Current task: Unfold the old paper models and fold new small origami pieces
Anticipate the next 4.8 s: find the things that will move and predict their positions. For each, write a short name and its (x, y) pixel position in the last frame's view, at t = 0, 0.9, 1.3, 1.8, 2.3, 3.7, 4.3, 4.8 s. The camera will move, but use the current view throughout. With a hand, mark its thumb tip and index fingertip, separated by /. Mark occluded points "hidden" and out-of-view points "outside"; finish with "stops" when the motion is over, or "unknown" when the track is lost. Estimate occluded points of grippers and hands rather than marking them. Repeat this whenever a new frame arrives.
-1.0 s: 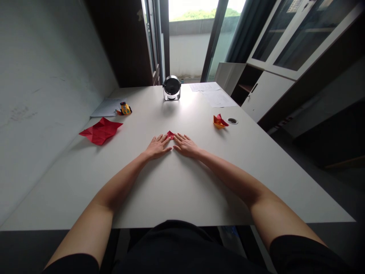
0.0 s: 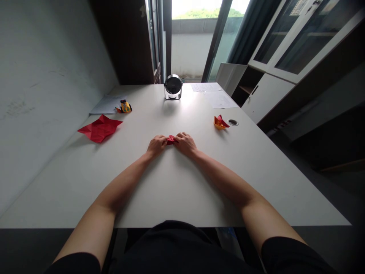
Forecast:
left hand: (167, 142)/(170, 139) (170, 139)/(168, 130) (167, 137)/(169, 132) (164, 139)/(169, 134) (167, 142)/(170, 139) (166, 143)/(170, 143) stops

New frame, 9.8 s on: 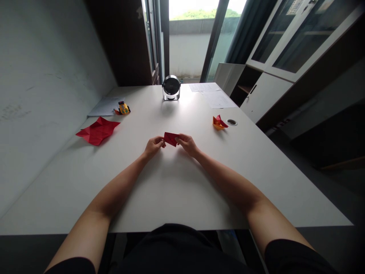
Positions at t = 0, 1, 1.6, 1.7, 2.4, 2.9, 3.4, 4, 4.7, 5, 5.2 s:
left hand: (166, 141)/(167, 140) (168, 142)/(169, 133) (167, 140)/(167, 140) stops

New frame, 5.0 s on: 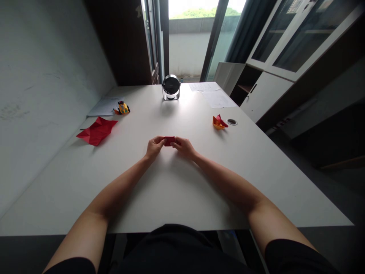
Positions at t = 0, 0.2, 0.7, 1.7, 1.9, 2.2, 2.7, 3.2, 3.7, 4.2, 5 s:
left hand: (167, 140)/(167, 140) (167, 140)/(167, 140) (166, 138)/(166, 139) (170, 143)/(171, 143) (169, 142)/(170, 143) (165, 139)/(165, 139) (156, 133)/(156, 135) (161, 136)/(160, 137) (165, 141)/(165, 137) (170, 146)/(169, 147) (167, 147)/(167, 149)
right hand: (172, 144)/(175, 146) (172, 144)/(174, 146) (171, 144)/(176, 148) (172, 143)/(172, 144) (173, 142)/(173, 143) (174, 139)/(175, 140) (177, 141)/(176, 141) (173, 143)/(172, 139) (173, 142)/(174, 144) (171, 146)/(173, 147) (174, 146)/(182, 149)

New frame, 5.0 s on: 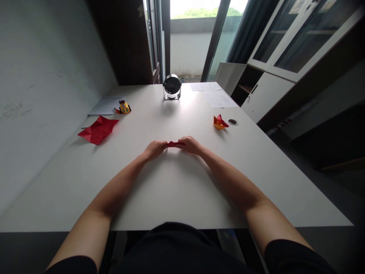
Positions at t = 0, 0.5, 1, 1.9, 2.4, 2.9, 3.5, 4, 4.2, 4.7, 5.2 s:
small red origami boat: (173, 145) (172, 142) (170, 139) (170, 137) (170, 140) (169, 137) (179, 129) (215, 124) stops
creased red paper sheet: (98, 130) (98, 130) (98, 130) (98, 130) (98, 130) (98, 130) (98, 130) (98, 130) (97, 128) (130, 125) (171, 136)
left hand: (168, 146)/(168, 149) (165, 144)/(165, 148) (162, 135)/(162, 143) (164, 137)/(164, 137) (169, 142)/(168, 143) (165, 139)/(165, 139) (154, 132)/(157, 135) (108, 132)/(110, 130) (105, 136)/(100, 133) (136, 137)/(134, 133) (165, 147)/(167, 148)
right hand: (175, 146)/(182, 148) (176, 144)/(183, 147) (175, 144)/(179, 147) (177, 140)/(178, 144) (172, 145)/(173, 146) (176, 143)/(176, 144) (188, 133)/(188, 135) (217, 130)/(218, 130) (219, 130)/(221, 129) (211, 128)/(210, 126) (186, 134)/(184, 136)

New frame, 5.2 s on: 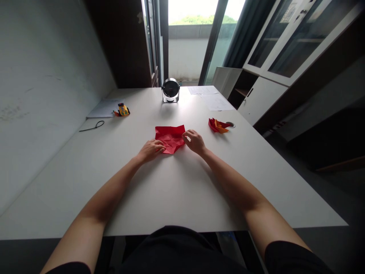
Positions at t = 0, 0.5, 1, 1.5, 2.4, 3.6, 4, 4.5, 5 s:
creased red paper sheet: (170, 139) (173, 147) (171, 147) (170, 143) (168, 146) (171, 143) (170, 144) (171, 145) (168, 144)
left hand: (164, 149)/(166, 150) (164, 155)/(167, 142) (159, 148)/(162, 141) (155, 139)/(155, 139) (163, 150)/(166, 143) (166, 156)/(168, 144) (161, 149)/(163, 148) (160, 149)/(166, 145) (161, 146)/(162, 142)
right hand: (184, 137)/(182, 138) (177, 149)/(175, 141) (179, 148)/(177, 140) (182, 139)/(182, 139) (175, 146)/(171, 141) (175, 144)/(173, 140) (180, 143)/(179, 137) (180, 141)/(177, 138) (173, 143)/(170, 141)

